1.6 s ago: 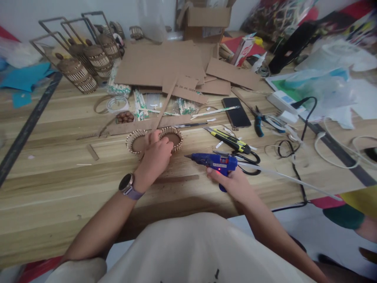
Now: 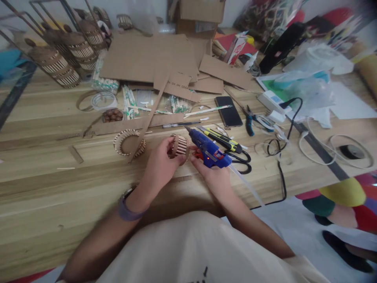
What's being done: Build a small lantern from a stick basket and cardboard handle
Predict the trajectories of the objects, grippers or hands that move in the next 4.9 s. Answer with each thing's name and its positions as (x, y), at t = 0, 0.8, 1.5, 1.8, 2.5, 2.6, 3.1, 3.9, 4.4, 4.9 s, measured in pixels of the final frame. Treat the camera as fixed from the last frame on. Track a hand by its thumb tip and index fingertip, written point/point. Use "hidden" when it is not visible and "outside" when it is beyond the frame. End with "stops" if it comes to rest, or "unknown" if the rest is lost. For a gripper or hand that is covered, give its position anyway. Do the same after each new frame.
blue hot glue gun: (210, 149) (206, 150) (223, 162) (219, 162) (218, 162) stops
small round stick basket: (179, 148) (179, 149) (174, 148) (172, 150) stops
left hand: (185, 155)/(181, 139) (186, 158)/(184, 142) (178, 156)/(173, 139) (178, 158)/(172, 140) stops
right hand: (191, 156)/(194, 151) (191, 156)/(195, 152) (210, 166)/(208, 175) (209, 167)/(207, 178) (207, 167)/(207, 179) (208, 168)/(207, 180) (207, 168)/(207, 181) (207, 169)/(209, 182) (206, 168)/(212, 181) (203, 170)/(213, 182)

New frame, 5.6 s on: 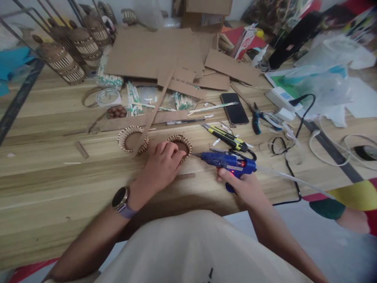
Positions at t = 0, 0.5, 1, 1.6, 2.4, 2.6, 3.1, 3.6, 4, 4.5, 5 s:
blue hot glue gun: (230, 163) (230, 163) (227, 163) (224, 162) (223, 164) (222, 165) (213, 166) (215, 162) (213, 160) stops
small round stick basket: (178, 148) (180, 148) (179, 148) (174, 141) stops
left hand: (177, 162)/(183, 156) (176, 160)/(179, 160) (178, 160)/(178, 159) (177, 153)/(174, 152) (173, 154)/(175, 153) (172, 154)/(175, 152) (175, 155)/(175, 155) (174, 145)/(172, 153) stops
right hand: (215, 168)/(221, 178) (214, 168)/(221, 178) (212, 168)/(219, 179) (210, 167)/(215, 178) (210, 169)/(215, 180) (209, 168)/(215, 180) (203, 170)/(208, 178) (203, 167)/(204, 172) (202, 163)/(203, 168) (201, 163)/(201, 165) (201, 163)/(200, 164)

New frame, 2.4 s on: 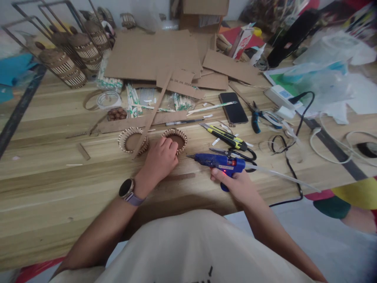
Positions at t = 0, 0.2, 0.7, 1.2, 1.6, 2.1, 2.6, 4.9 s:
blue hot glue gun: (221, 164) (221, 164) (212, 165) (214, 162) (212, 160) (211, 160) (211, 160) hidden
small round stick basket: (174, 141) (174, 142) (174, 142) (171, 141) (172, 140) (172, 141) (172, 141) (164, 141)
left hand: (173, 154)/(174, 153) (172, 154)/(174, 152) (175, 155)/(175, 155) (173, 146)/(171, 153) (175, 146)/(171, 153) (175, 147)/(171, 153) (175, 147)/(171, 154) (228, 196)/(226, 200)
right hand: (208, 168)/(215, 179) (207, 168)/(214, 180) (202, 170)/(207, 178) (202, 166)/(204, 171) (201, 163)/(202, 168) (200, 163)/(201, 165) (200, 163)/(199, 164) unknown

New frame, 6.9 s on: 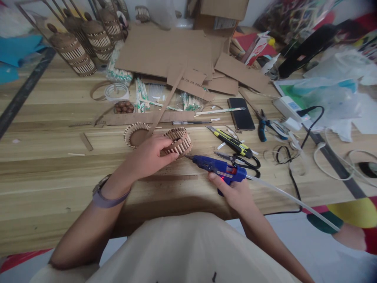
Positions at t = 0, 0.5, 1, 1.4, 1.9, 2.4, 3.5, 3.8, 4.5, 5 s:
small round stick basket: (178, 141) (178, 143) (178, 146) (177, 148) (177, 148) (177, 151) (178, 154) stops
left hand: (177, 153)/(169, 158) (176, 153)/(174, 155) (179, 154)/(176, 157) (182, 156)/(178, 160) (182, 157)/(177, 160) (181, 160)/(175, 164) (181, 164)/(176, 168) stops

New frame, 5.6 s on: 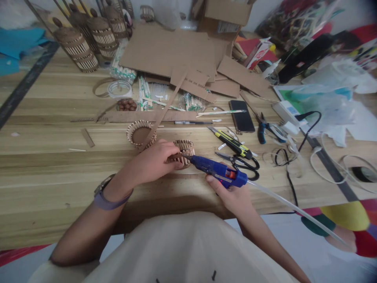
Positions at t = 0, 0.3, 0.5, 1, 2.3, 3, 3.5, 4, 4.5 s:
blue hot glue gun: (220, 171) (221, 172) (220, 172) (218, 173) (218, 175) (230, 151) (211, 133) (203, 139) (206, 136)
small round stick basket: (181, 154) (181, 154) (181, 155) (180, 151) (179, 146) (176, 143) stops
long cardboard strip: (167, 107) (167, 107) (167, 107) (167, 107) (167, 107) (167, 107) (164, 108) (209, 48) (262, 72)
left hand: (185, 164)/(176, 166) (184, 163)/(175, 165) (183, 163)/(173, 165) (182, 159)/(171, 161) (179, 153)/(170, 157) (175, 153)/(175, 155) (147, 144)/(142, 145) (158, 146)/(157, 150) (171, 161)/(173, 150)
right hand: (204, 173)/(210, 177) (204, 174)/(211, 172) (204, 175)/(212, 175) (204, 175)/(210, 182) (205, 176)/(213, 185) (218, 166)/(213, 158) (203, 149)/(205, 142) (201, 144)/(200, 141) (195, 151)/(198, 155)

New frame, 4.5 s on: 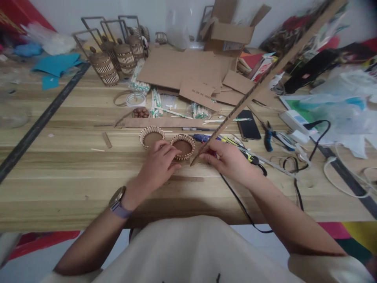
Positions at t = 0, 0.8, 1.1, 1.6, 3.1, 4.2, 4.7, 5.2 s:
long cardboard strip: (259, 86) (242, 84) (238, 84) (232, 81) (212, 77) (204, 79) (204, 78) (208, 78)
left hand: (178, 163)/(181, 154) (185, 163)/(182, 159) (187, 162)/(182, 159) (186, 161)/(183, 156) (187, 156)/(185, 157) (182, 158)/(184, 155) stops
right hand: (201, 154)/(204, 158) (192, 152)/(189, 154) (190, 152)/(188, 155) (190, 152)/(188, 154) (188, 151)/(188, 154) (185, 156)/(185, 155) stops

